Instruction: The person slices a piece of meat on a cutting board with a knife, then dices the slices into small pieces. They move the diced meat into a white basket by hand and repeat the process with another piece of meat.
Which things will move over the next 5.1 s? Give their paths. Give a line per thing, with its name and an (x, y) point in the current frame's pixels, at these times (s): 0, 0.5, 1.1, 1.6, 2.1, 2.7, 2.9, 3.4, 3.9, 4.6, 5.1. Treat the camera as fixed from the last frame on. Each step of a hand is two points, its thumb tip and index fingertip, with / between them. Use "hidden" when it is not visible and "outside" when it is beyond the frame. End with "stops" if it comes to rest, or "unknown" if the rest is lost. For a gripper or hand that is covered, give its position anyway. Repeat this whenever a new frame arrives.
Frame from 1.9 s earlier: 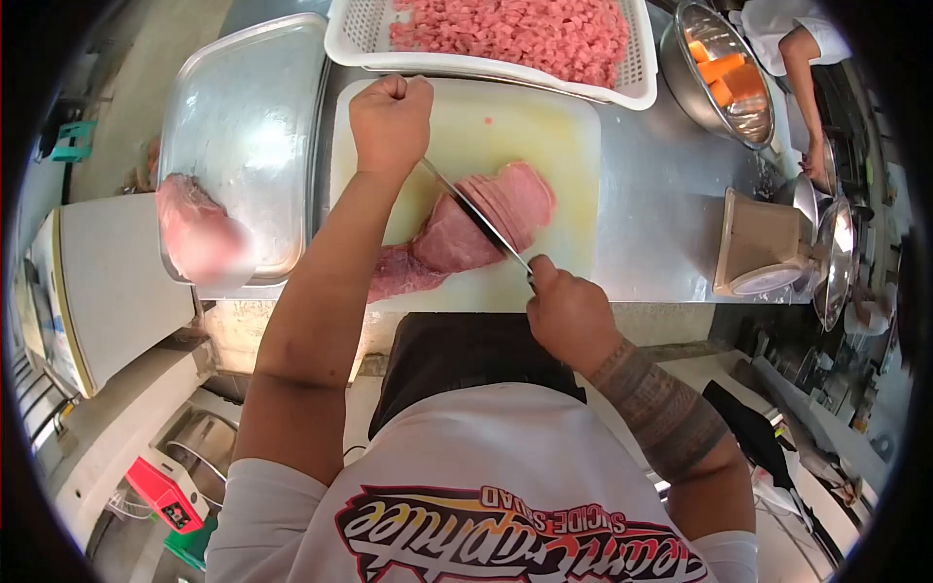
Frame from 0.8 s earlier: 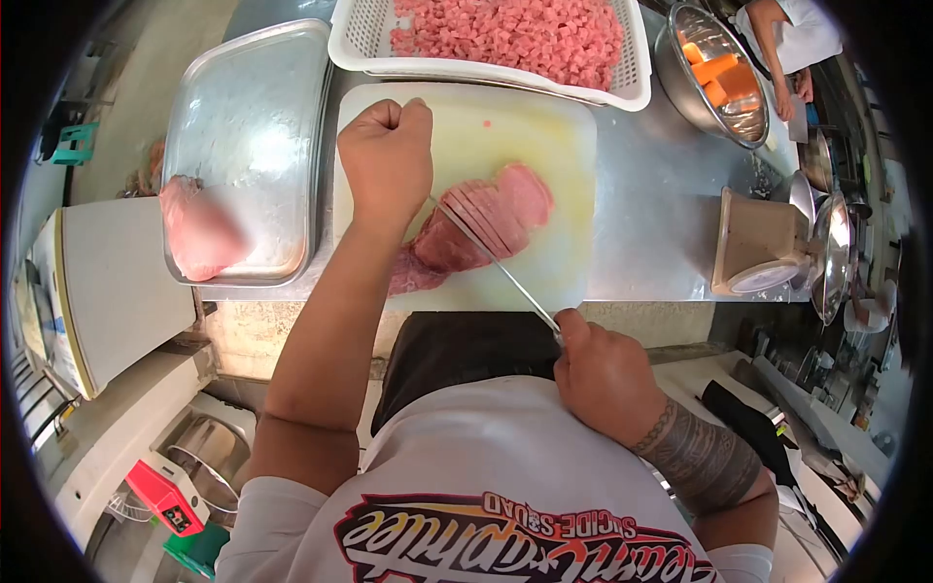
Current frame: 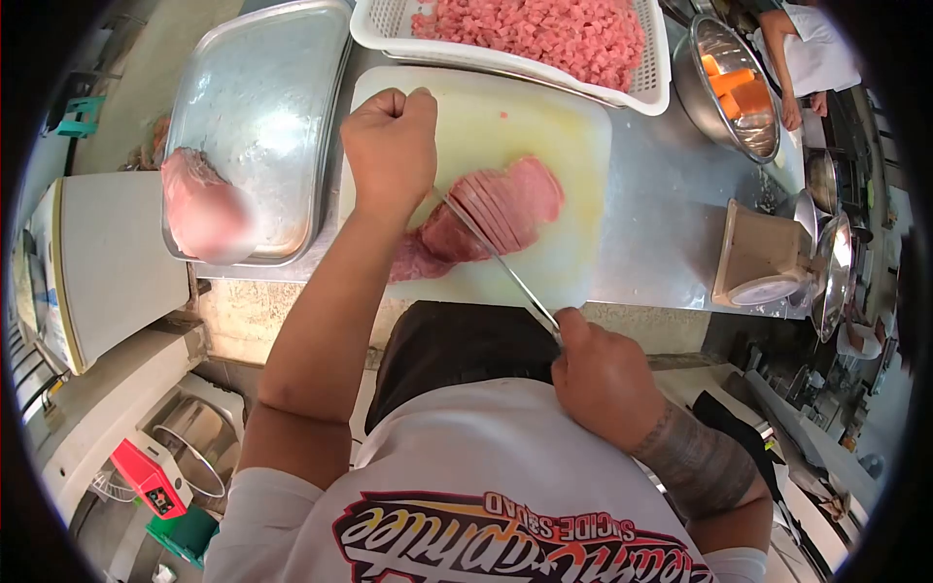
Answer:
steel cleaver: (497, 257) (476, 243) (458, 228) (456, 241) (457, 258) (440, 247) (442, 259) (431, 252) (428, 251) (496, 210) (619, 233)
small dark red meat end piece: (415, 258) (415, 258) (415, 258) (415, 258) (415, 258) (415, 258) (415, 258) (415, 258) (415, 258) (392, 247) (262, 183)
left hand: (421, 95)/(415, 137) (392, 78)/(389, 119) (395, 96)/(389, 129) (377, 103)/(376, 131) (368, 105)/(371, 138) (356, 95)/(358, 127) (361, 120)/(366, 148) (350, 105)/(356, 136) (348, 119)/(344, 141) (373, 275)/(364, 229) (362, 216)/(348, 142)
right hand: (567, 358)/(566, 330) (542, 333)/(547, 318) (515, 303)/(521, 290) (526, 329)/(529, 314) (537, 349)/(539, 334) (520, 335)/(521, 317) (518, 346)/(520, 327) (509, 337)/(511, 319) (505, 325)/(505, 307) (555, 335)/(561, 317) (590, 330)/(598, 320)

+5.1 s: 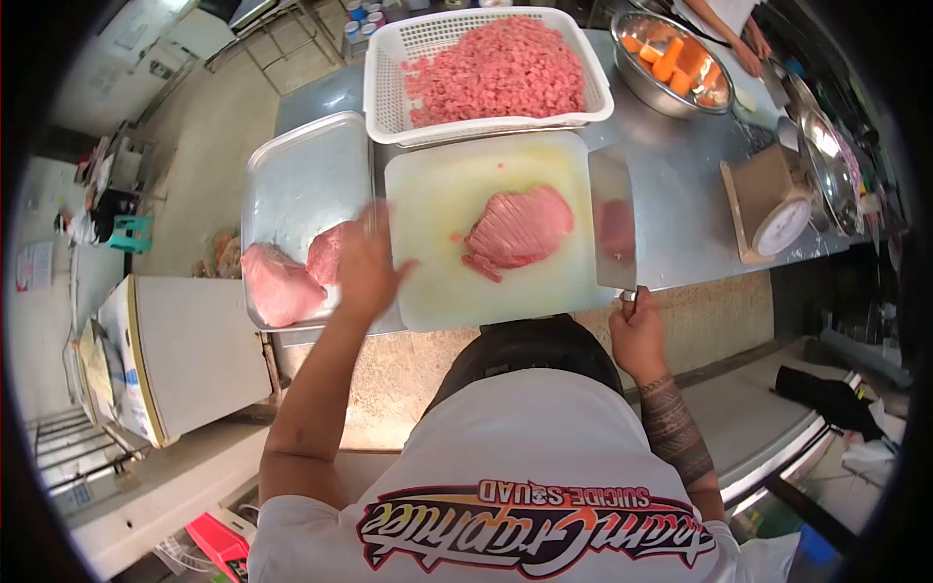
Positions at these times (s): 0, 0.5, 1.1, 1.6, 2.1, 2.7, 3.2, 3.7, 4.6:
steel cleaver: (614, 222) (614, 225) (612, 216) (606, 203) (608, 214) (604, 220) (579, 218) (550, 213) (520, 206)
large pink piece of meat: (519, 229) (524, 228) (534, 217) (534, 217) (546, 220) (544, 234) (545, 235) (549, 231) (551, 218)
stack of dark red meat slices: hidden hidden (474, 270) (438, 234) (437, 224) stops
left hand: (411, 265)/(388, 209) (488, 274)/(507, 221) (470, 293)/(466, 247) (468, 229)/(473, 159) (530, 230)/(571, 205) (531, 262)/(551, 233) (528, 251)/(525, 211) (533, 246)/(526, 212) (536, 243)/(520, 210)
right hand: (620, 311)/(625, 302) (612, 314)/(621, 302) (611, 303)/(623, 293) (620, 290)/(631, 277) (626, 298)/(635, 285) (636, 305)/(640, 282) (651, 292)/(644, 268) (626, 274)/(619, 259) (591, 255)/(583, 242)

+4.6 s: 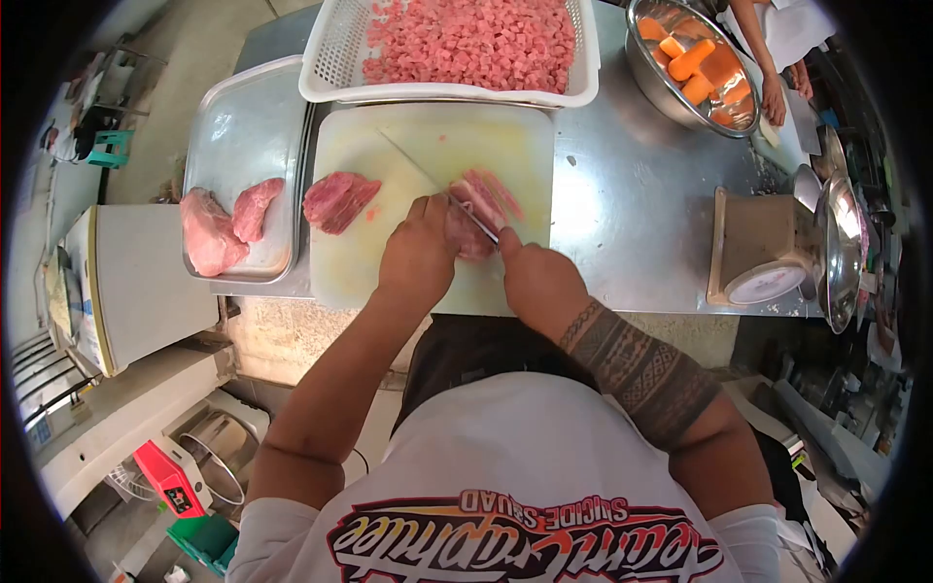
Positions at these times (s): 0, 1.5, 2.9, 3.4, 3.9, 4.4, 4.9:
steel cleaver: (446, 192) (456, 217) (466, 247) (421, 205) (473, 253) (435, 220) (414, 214)
left hand: (455, 239)/(443, 199) (455, 246)/(435, 210) (449, 247)/(431, 225) (451, 252)/(430, 232) (443, 240)/(432, 228) (441, 239)/(429, 230) (433, 245)/(421, 233)
right hand: (517, 265)/(512, 247) (540, 307)/(539, 291) (560, 340)/(559, 324) (497, 281)/(494, 267) (566, 354)/(566, 331) (525, 307)/(523, 284) (492, 291)/(487, 269)

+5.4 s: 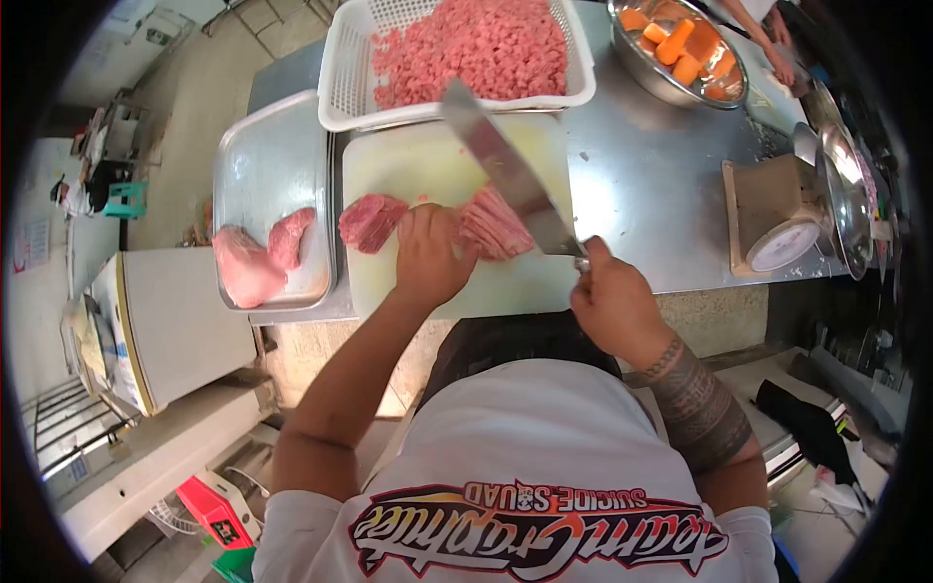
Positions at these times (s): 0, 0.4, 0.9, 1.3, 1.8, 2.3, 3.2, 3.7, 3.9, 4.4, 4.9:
steel cleaver: (510, 175) (587, 221) (579, 219) (583, 203) (543, 207) (527, 209) (470, 172) (517, 213) (485, 187) (509, 208) (497, 188)
large pink piece of meat: (494, 224) (512, 218) (487, 229) (473, 205) (475, 208) (475, 208) (481, 192) stops
left hand: (475, 252)/(460, 213) (472, 249)/(540, 206) (465, 260)/(508, 199) (496, 235)/(452, 178) (484, 204)/(458, 173) (486, 197)/(473, 180) (481, 194)/(459, 168) (475, 202)/(463, 180) (480, 201)/(461, 177) (479, 201)/(463, 182) (467, 200)/(453, 180)
right hand: (580, 284)/(586, 261) (590, 320)/(602, 311) (580, 321)/(595, 309) (595, 296)/(608, 281) (594, 286)/(599, 268) (595, 295)/(599, 279) (530, 241)/(535, 228) (589, 298)/(596, 284) (553, 264)/(554, 247) (587, 294)/(586, 272) (563, 258)/(567, 245)

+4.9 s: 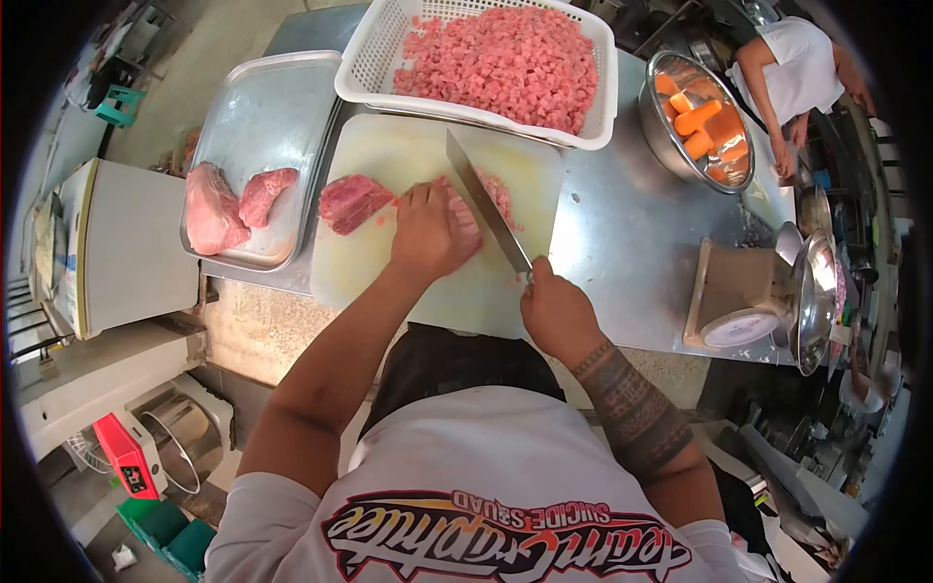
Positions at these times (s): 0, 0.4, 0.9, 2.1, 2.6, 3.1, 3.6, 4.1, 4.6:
steel cleaver: (487, 206) (479, 222) (486, 215) (487, 226) (498, 237) (471, 209) (488, 215) (444, 190) (471, 230)
large pink piece of meat: (471, 208) (477, 206) (479, 215) (481, 209) (481, 219) (482, 214) (486, 219) stops
left hand: (454, 209)/(446, 185) (457, 217)/(452, 192) (453, 213)/(447, 193) (464, 245)/(433, 173) (451, 213)/(440, 192) (452, 217)/(446, 198) (447, 217)/(439, 190) stops
right hand: (532, 290)/(538, 279) (532, 318)/(537, 301) (534, 316)/(542, 303) (528, 309)/(536, 283) (551, 333)/(560, 322) (523, 296)/(529, 278) (539, 309)/(547, 292) (496, 279)/(498, 256) (524, 320)/(527, 294)

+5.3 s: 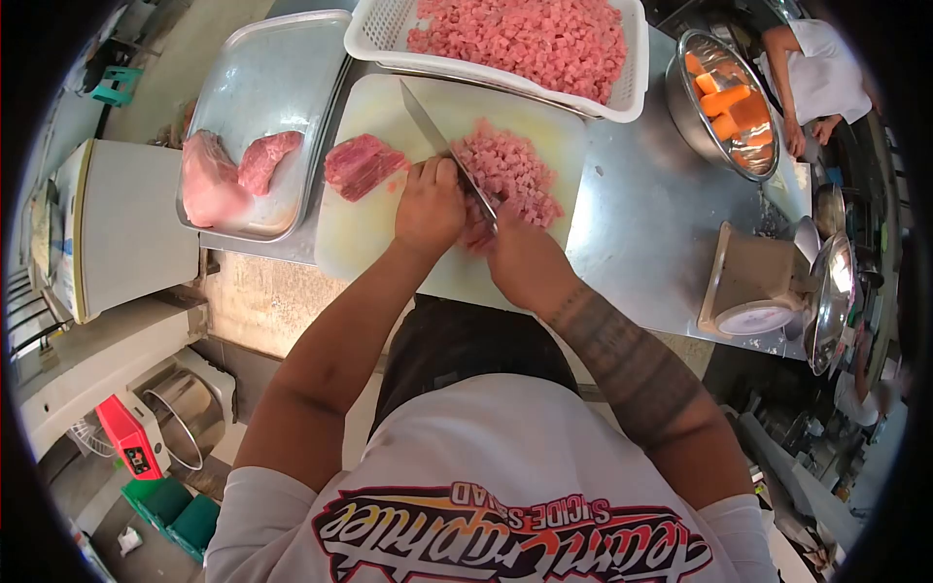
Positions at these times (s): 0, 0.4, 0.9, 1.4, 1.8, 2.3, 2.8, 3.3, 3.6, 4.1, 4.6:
steel cleaver: (446, 153) (490, 217) (492, 223) (428, 144) (462, 199) (508, 216) (506, 203) (487, 197) (479, 183) (459, 156) (486, 177)
left hand: (456, 187)/(452, 167) (452, 185)/(450, 168) (444, 189)/(443, 172) (448, 188)/(440, 172) (441, 189)/(437, 176) (433, 180)/(434, 168) (439, 170)/(442, 153) (439, 174)/(443, 154) (442, 175)/(445, 156) (443, 183)/(444, 164) (430, 178)/(428, 164)
right hand: (500, 246)/(504, 222) (536, 314)/(542, 292) (552, 334)/(560, 310) (484, 235)/(489, 204) (513, 298)/(519, 265) (546, 336)/(558, 322) (549, 319)/(562, 305) (539, 309)/(548, 283) (531, 294)/(537, 271) (508, 251)/(517, 235) (541, 292)/(551, 274)

